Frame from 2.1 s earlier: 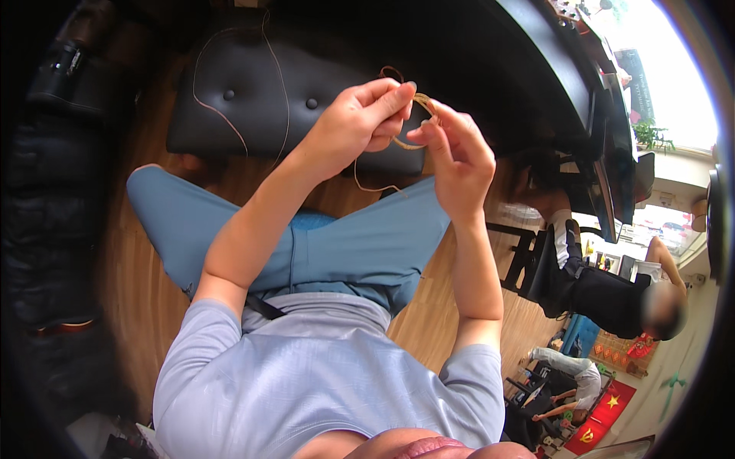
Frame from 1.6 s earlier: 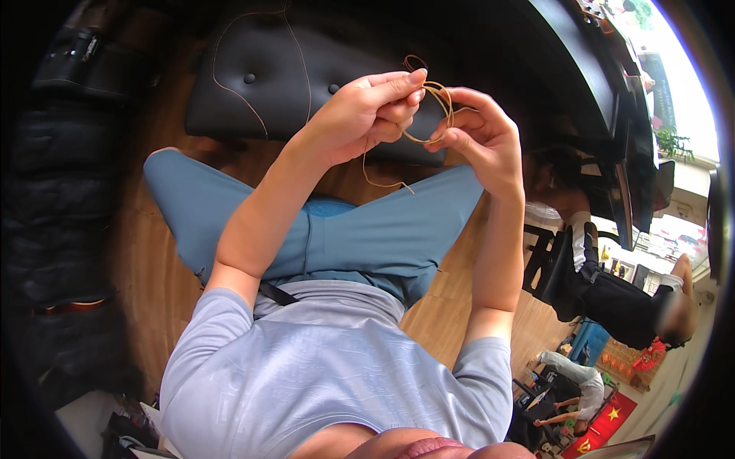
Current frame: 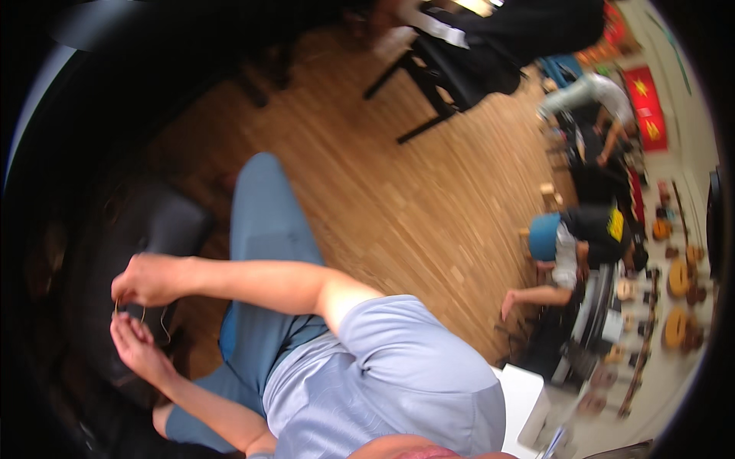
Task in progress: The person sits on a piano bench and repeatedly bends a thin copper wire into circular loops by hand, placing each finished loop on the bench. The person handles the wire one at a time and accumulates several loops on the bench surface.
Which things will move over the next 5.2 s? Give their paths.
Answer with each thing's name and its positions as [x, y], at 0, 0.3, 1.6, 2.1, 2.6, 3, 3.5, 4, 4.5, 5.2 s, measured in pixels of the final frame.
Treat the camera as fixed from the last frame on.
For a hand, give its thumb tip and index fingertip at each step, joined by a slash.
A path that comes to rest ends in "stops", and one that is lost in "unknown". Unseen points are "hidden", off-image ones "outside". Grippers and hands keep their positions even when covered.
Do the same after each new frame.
golden-bronze wire string: [122, 311] [113, 301] [138, 313] [152, 334] [108, 306] [142, 346] [80, 280] [91, 285] [97, 283] [100, 286]
left hand: [117, 322]/[119, 312] [104, 312]/[102, 301] [181, 327]/[152, 323] [196, 362]/[168, 357] [154, 318]/[126, 313] [198, 367]/[175, 362] [101, 338]/[95, 331] [91, 328]/[87, 316] [94, 319]/[91, 305] [107, 314]/[101, 301]
right hand: [126, 306]/[121, 303] [122, 300]/[122, 300] [133, 304]/[132, 306] [138, 322]/[140, 326] [100, 295]/[104, 300] [130, 338]/[133, 340] [86, 267]/[88, 283] [92, 277]/[96, 289] [94, 281]/[100, 291] [94, 283]/[99, 291]

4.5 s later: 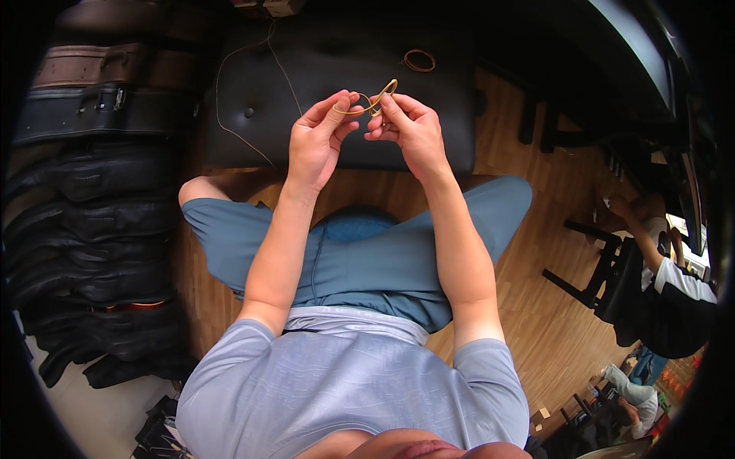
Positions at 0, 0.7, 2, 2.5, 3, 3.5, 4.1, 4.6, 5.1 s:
golden-bronze wire string: [381, 98] [384, 103] [370, 100] [399, 99] [386, 99] [366, 112] [352, 125] [366, 122] [370, 121]
left hand: [338, 102]/[346, 92] [358, 120]/[368, 110] [367, 124]/[352, 107] [377, 144]/[364, 108] [389, 169]/[384, 123] [345, 113]/[355, 108] [338, 110]/[341, 104] [348, 130]/[363, 112] [350, 128]/[349, 120]
right hand: [386, 95]/[370, 100] [385, 96]/[370, 100] [385, 100]/[382, 96] [415, 88]/[413, 85] [401, 95]/[397, 96] [377, 105]/[368, 110] [370, 115]/[360, 118] [385, 109]/[375, 116] [381, 110]/[380, 109]

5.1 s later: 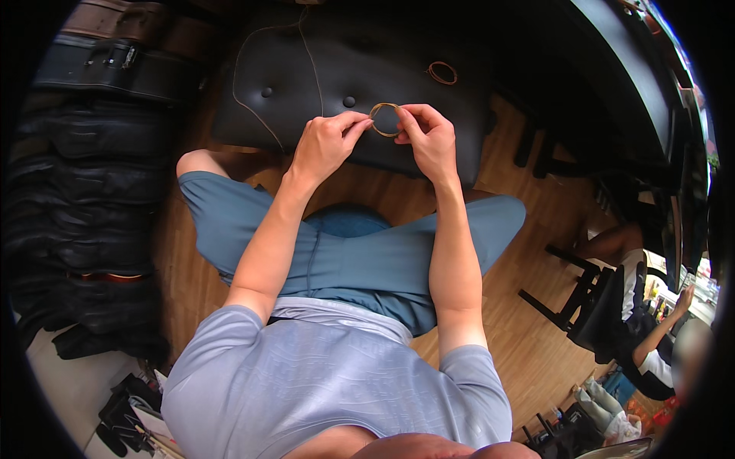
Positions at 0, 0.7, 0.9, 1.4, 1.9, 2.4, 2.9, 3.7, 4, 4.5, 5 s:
golden-bronze wire string: [387, 119] [389, 113] [385, 116] [380, 119] [377, 127] [376, 134] [375, 125] [376, 103] [380, 90] [411, 56] [412, 58]
left hand: [367, 123]/[367, 116] [373, 114]/[368, 98] [373, 115]/[371, 102] [369, 114]/[372, 104] [368, 116]/[368, 107] [362, 111]/[370, 115] [357, 103]/[364, 103] [366, 110]/[361, 98] [369, 95]/[363, 84] [392, 62]/[386, 55] [317, 69]/[303, 74]
right hand: [400, 111]/[398, 111] [406, 107]/[397, 103] [405, 108]/[394, 108] [398, 114]/[387, 111] [396, 118]/[379, 114] [393, 122]/[378, 120] [394, 117]/[380, 114] [411, 103]/[406, 96] [412, 102]/[410, 94] [412, 103]/[409, 96] [410, 104]/[405, 101]

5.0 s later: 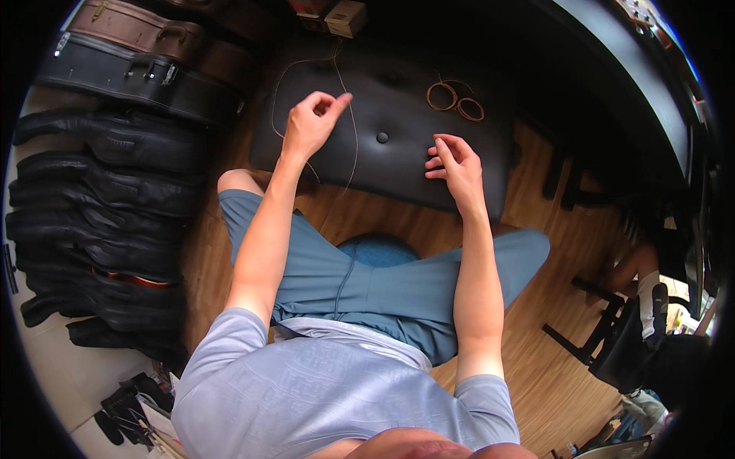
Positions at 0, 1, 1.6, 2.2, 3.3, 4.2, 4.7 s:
thin copper wire string: [350, 109] [375, 117] [369, 120] [391, 124] [391, 138] [431, 156] [419, 174]
left hand: [353, 104]/[340, 108] [378, 110]/[387, 109] [372, 109]/[381, 110] [408, 203]/[413, 196] [377, 118]/[389, 123] [417, 175]/[421, 170] [407, 167]/[412, 169]
right hand: [440, 140]/[435, 137] [392, 177]/[381, 183] [392, 183]/[386, 184] [406, 163]/[402, 150] [437, 152]/[406, 166] [487, 143]/[470, 139] [426, 183]/[416, 197]

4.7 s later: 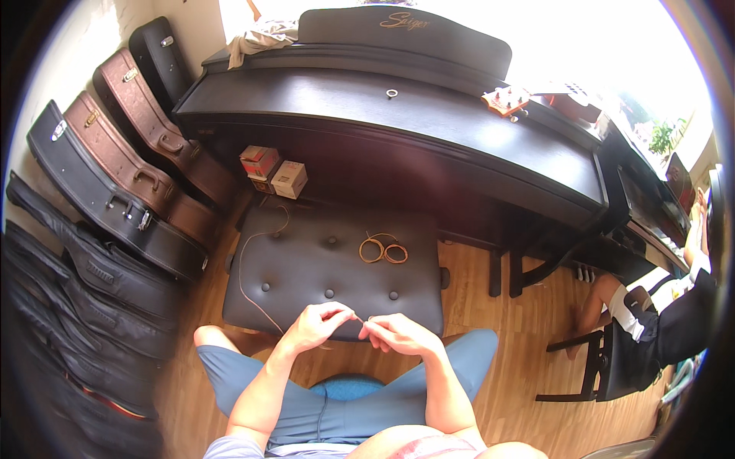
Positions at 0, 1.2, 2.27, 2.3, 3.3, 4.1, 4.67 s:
thin copper wire string: [358, 320] [372, 324] [363, 335] [367, 341] [359, 321] [354, 316] [349, 313]
left hand: [350, 315]/[355, 316] [358, 315]/[366, 316] [359, 331]/[366, 324] [357, 328]/[363, 324] [351, 311]/[355, 302] [344, 300]/[352, 308] [337, 296]/[344, 307]
right hand: [368, 324]/[363, 336] [387, 322]/[377, 336] [372, 328]/[373, 344] [374, 323]/[375, 340] [365, 303]/[361, 318] [360, 306]/[355, 311] [360, 312]/[352, 308]

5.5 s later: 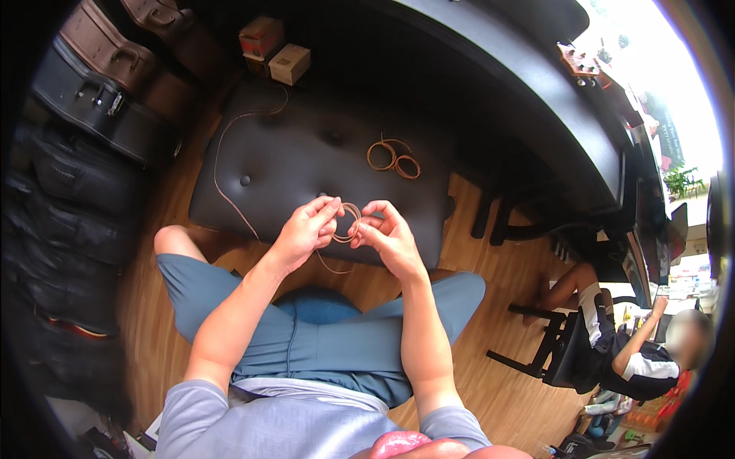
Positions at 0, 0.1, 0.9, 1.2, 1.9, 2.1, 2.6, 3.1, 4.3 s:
right hand: [360, 224]/[361, 217] [360, 224]/[366, 219] [355, 221]/[349, 213] [358, 218]/[354, 212] [357, 216]/[358, 195] [358, 215]/[354, 198] [371, 208]/[358, 197] [362, 213]/[353, 202] [354, 207]/[356, 191]

